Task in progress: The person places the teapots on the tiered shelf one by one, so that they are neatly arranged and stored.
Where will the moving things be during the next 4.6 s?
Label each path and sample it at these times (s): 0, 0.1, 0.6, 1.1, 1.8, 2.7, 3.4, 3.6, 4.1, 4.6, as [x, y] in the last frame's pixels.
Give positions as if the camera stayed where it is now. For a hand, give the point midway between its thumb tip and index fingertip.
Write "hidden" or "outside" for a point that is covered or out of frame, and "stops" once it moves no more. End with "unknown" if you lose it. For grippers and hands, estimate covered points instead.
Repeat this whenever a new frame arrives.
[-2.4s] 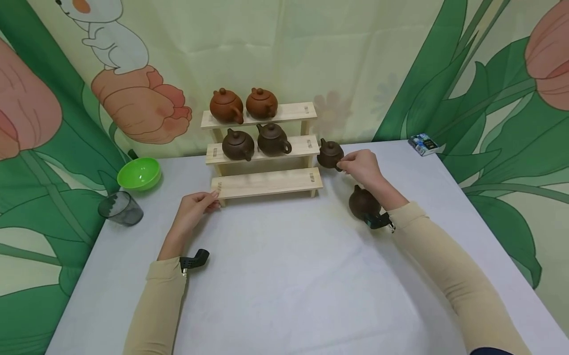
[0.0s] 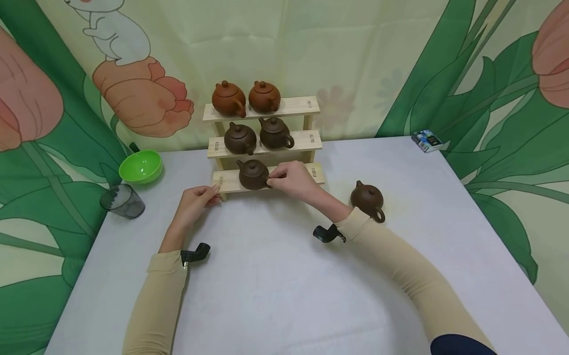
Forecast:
round dark brown clay teapot: [366, 199] [366, 199] [366, 199] [366, 199] [366, 199] [368, 200] [361, 200] [354, 193] [330, 176] [297, 169]
right hand: [271, 181] [267, 181] [266, 177] [298, 178] [358, 183] [387, 221] [382, 211] [376, 205] [351, 188] [318, 181]

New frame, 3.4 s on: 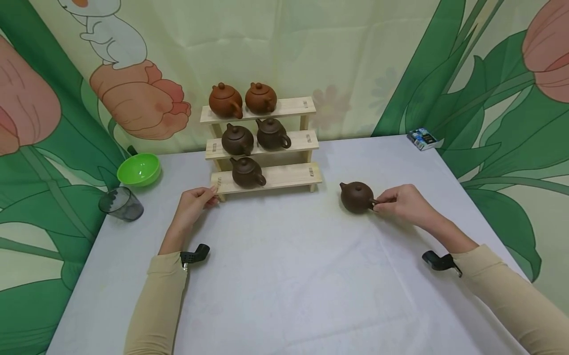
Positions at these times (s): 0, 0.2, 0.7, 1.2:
round dark brown clay teapot: [357, 197] [350, 191] [326, 175] [295, 168]
right hand: [379, 209] [373, 204] [348, 187] [315, 180]

